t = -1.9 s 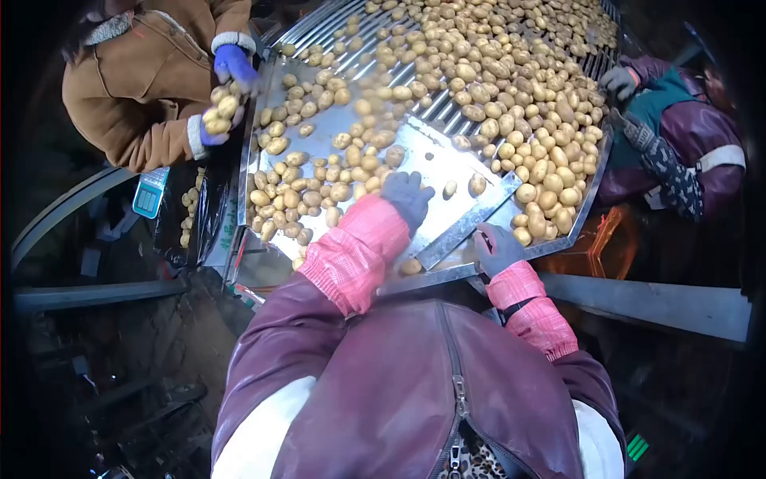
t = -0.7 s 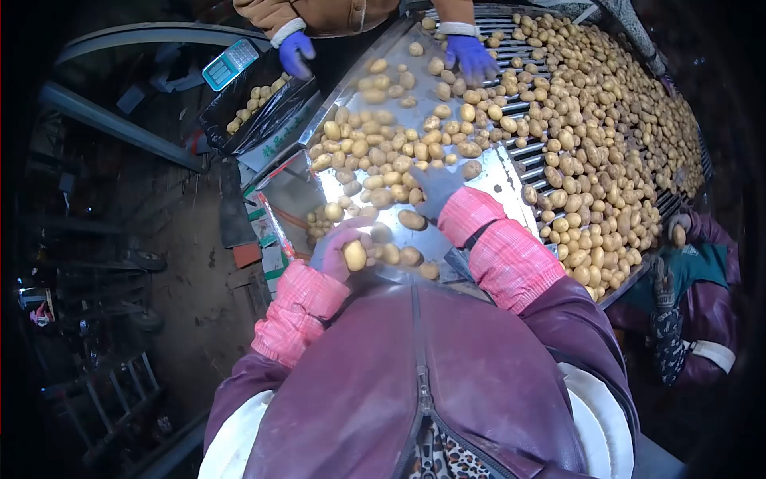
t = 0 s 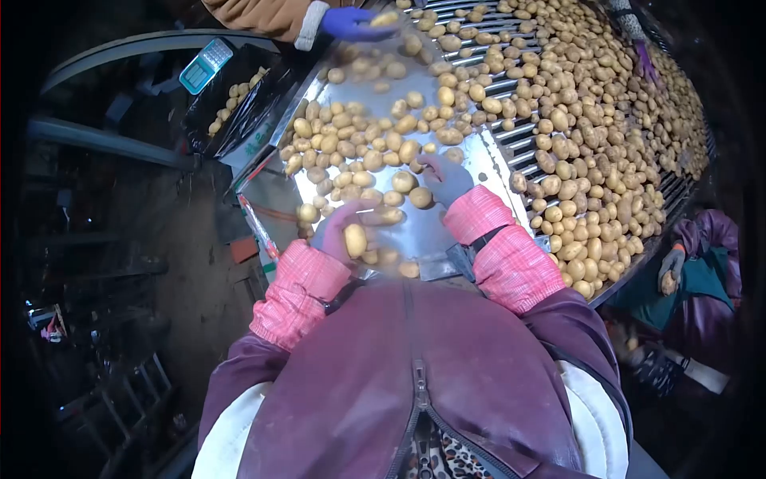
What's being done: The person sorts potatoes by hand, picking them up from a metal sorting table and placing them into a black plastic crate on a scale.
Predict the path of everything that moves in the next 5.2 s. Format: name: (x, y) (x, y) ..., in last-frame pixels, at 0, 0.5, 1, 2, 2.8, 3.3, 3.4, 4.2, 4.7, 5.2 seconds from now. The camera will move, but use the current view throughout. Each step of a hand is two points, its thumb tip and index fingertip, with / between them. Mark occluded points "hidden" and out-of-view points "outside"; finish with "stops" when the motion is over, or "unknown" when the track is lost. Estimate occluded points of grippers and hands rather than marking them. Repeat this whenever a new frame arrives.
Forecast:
handful of yellow potatoes: (354, 241) (365, 239) (371, 224) (382, 218) (375, 229) (384, 233) (392, 237) (429, 242) (415, 230) (425, 244)
handful of three potatoes: hidden hidden hidden hidden hidden hidden hidden hidden (552, 192) (534, 248)
left hand: (358, 205)/(376, 203) (361, 195)/(388, 202) (365, 190)/(393, 197) (380, 184)/(405, 195) (359, 188)/(391, 200) (369, 194)/(410, 198) (378, 196)/(417, 201) (429, 201)/(458, 220) (407, 190)/(442, 206) (427, 201)/(456, 219)
right hand: (419, 178)/(415, 166) (387, 203)/(383, 179) (468, 113)/(481, 99) (497, 162)/(510, 145) (479, 167)/(477, 153) (538, 195)/(541, 175) (537, 194)/(538, 175) (534, 174)/(541, 164) (538, 201)/(553, 177) (573, 242)/(540, 222)

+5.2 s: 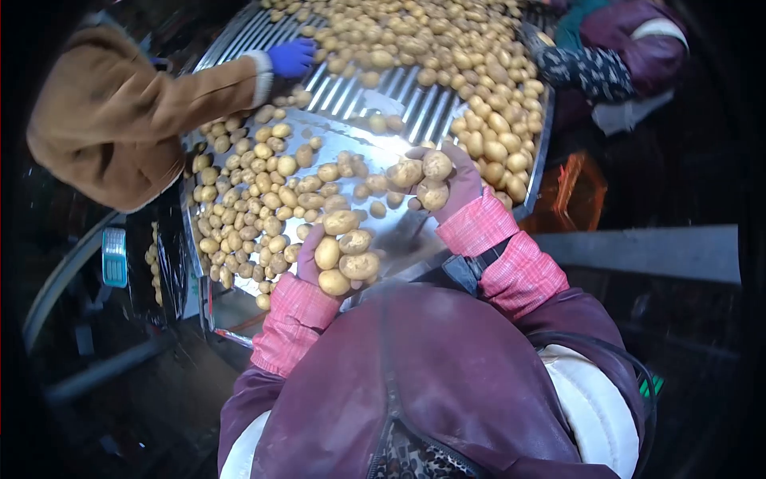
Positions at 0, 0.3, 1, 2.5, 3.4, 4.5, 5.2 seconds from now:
handful of yellow potatoes: (345, 253) (397, 254) (539, 324) hidden hidden hidden hidden
handful of three potatoes: (425, 177) (463, 230) (551, 330) hidden hidden hidden hidden
left hand: (317, 222)/(350, 214) (381, 217)/(412, 224) (552, 308)/(551, 321) (390, 289)/(375, 262) (359, 291)/(349, 257) (326, 291)/(322, 276) (291, 284)/(310, 270)
right hand: (452, 141)/(410, 154) (465, 216)/(454, 206) (565, 321)/(551, 310) (426, 235)/(420, 214) (423, 233)/(418, 207) (350, 154)/(336, 144) (319, 225)/(291, 206)

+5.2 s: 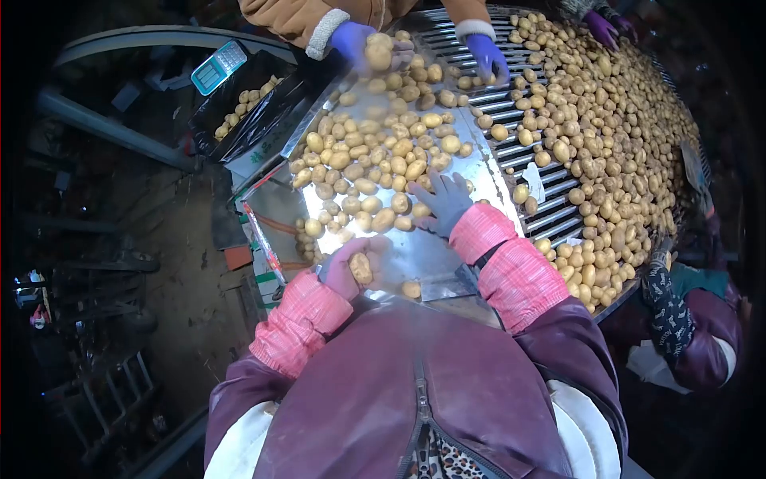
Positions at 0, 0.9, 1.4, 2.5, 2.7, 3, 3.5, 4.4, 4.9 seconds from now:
small handful of potatoes: (360, 267) (368, 253) (373, 253) (333, 265) (305, 278) (296, 288) (289, 292) (296, 276) (292, 287)
left hand: (362, 241)/(383, 246) (366, 222)/(390, 219) (376, 223)/(396, 228) (351, 268)/(344, 249) (320, 277)/(314, 261) (309, 286)/(304, 272) (300, 288)/(297, 276) (307, 271)/(306, 259) (303, 283)/(303, 271)
right hand: (418, 220)/(413, 186) (462, 204)/(464, 178) (477, 198)/(487, 174) (412, 236)/(404, 208) (381, 280)/(356, 262) (346, 236)/(330, 211) (392, 179)/(396, 150) (411, 249)/(408, 213) (411, 168)/(412, 153)

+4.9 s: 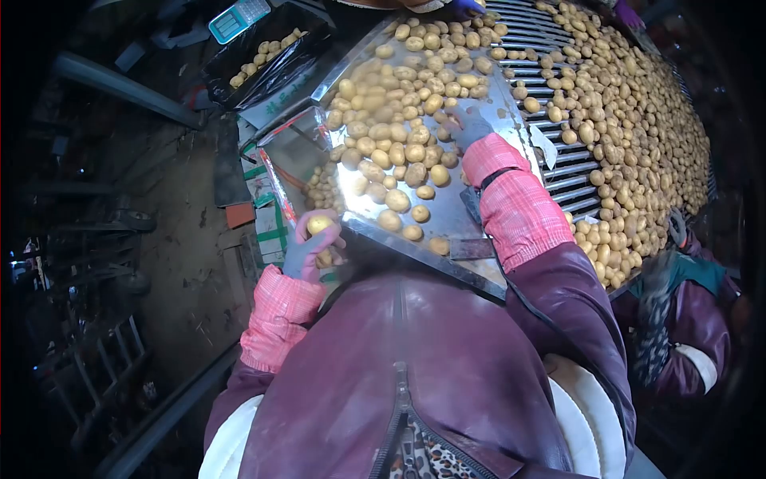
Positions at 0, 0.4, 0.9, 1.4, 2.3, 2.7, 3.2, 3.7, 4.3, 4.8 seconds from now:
small handful of potatoes: (320, 232) (316, 230) (376, 203) (482, 233) (498, 315) hidden hidden hidden hidden hidden
oval yellow potato: (452, 121) (482, 140) (542, 216) (547, 364) hidden hidden hidden hidden hidden hidden
handful of large potatoes: hidden hidden hidden hidden hidden hidden hidden (465, 184) (481, 204) (493, 201)
left hand: (334, 227)/(332, 216) (329, 224)/(328, 212) (390, 203)/(392, 190) (491, 241)/(490, 232) (509, 326)/(506, 320) (499, 308)/(502, 305) (488, 248)/(490, 224) (475, 195)/(475, 184) (503, 190)/(508, 179) (512, 181)/(514, 187)
right hand: (446, 126)/(447, 111) (492, 135)/(473, 127) (551, 201)/(536, 197) (561, 362)/(555, 352) (565, 331)/(571, 325) (557, 307)/(567, 301) (558, 302)/(566, 296) (573, 295)/(582, 287) (548, 192)/(556, 175) (576, 170)/(588, 162)

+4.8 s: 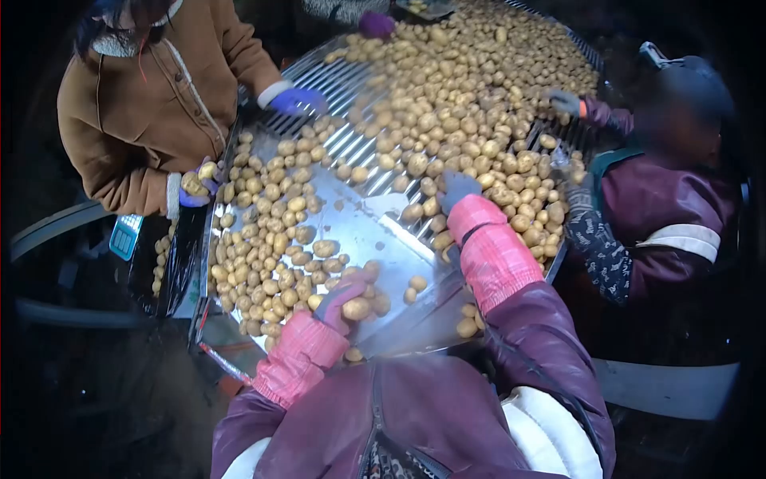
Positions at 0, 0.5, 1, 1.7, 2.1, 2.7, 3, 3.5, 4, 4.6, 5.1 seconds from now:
handful of large potatoes: (356, 308) (329, 284) (344, 287) (342, 284) (332, 281) (341, 293) (332, 296) (331, 301) (321, 316) (337, 322) (430, 362)
small handful of yellow potatoes: hidden hidden hidden hidden hidden hidden (450, 207) (447, 179) (465, 198) (440, 287) (485, 383)
left hand: (358, 283)/(371, 278) (323, 256)/(347, 255) (328, 254)/(354, 247) (334, 254)/(354, 254) (318, 248)/(353, 245) (338, 258)/(361, 259) (326, 267)/(349, 264) (316, 272)/(343, 268) (300, 291)/(333, 286) (322, 291)/(354, 293) (436, 330)/(456, 346)
right hand: (435, 197)/(443, 177) (374, 252)/(372, 226) (395, 198)/(390, 178) (433, 167)/(438, 152) (372, 241)/(374, 221) (445, 214)/(441, 202) (431, 212)/(437, 207) (437, 189)/(449, 171) (459, 203)/(460, 189) (431, 287)/(427, 269) (490, 379)/(482, 363)

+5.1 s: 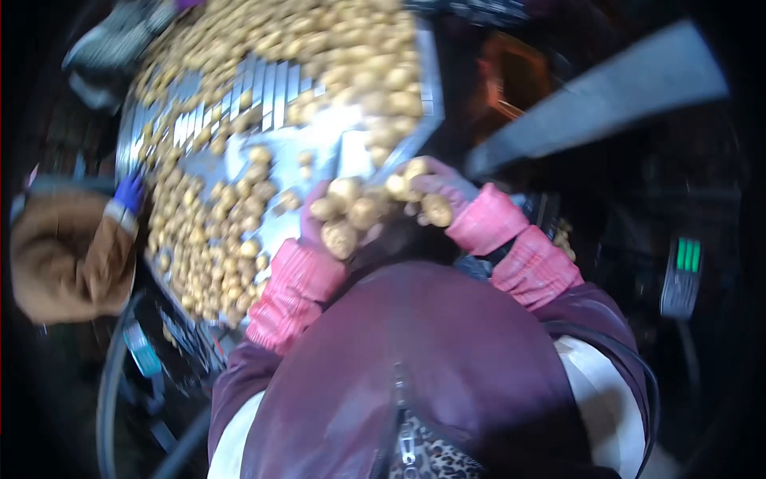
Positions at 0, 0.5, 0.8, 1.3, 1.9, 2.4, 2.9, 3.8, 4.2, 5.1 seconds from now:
handful of large potatoes: (347, 213) (554, 219) hidden hidden hidden hidden hidden hidden hidden hidden
small handful of yellow potatoes: (419, 189) (556, 236) (580, 262) (568, 251) hidden hidden hidden hidden hidden hidden
left hand: (320, 179)/(360, 178) (560, 187)/(572, 210) (592, 237)/(589, 251) (488, 214)/(490, 229) (339, 250)/(313, 227) (270, 281)/(251, 264) (285, 289)/(275, 273) (257, 260)/(226, 247) (267, 277)/(254, 265) (222, 249)/(231, 231)
right hand: (415, 181)/(399, 173) (558, 231)/(551, 219) (592, 261)/(590, 255) (586, 259)/(585, 251) (412, 187)/(399, 170) (275, 205)/(269, 187) (270, 208)/(271, 194) (336, 191)/(339, 190) (226, 209)/(214, 198) (233, 211)/(226, 196)

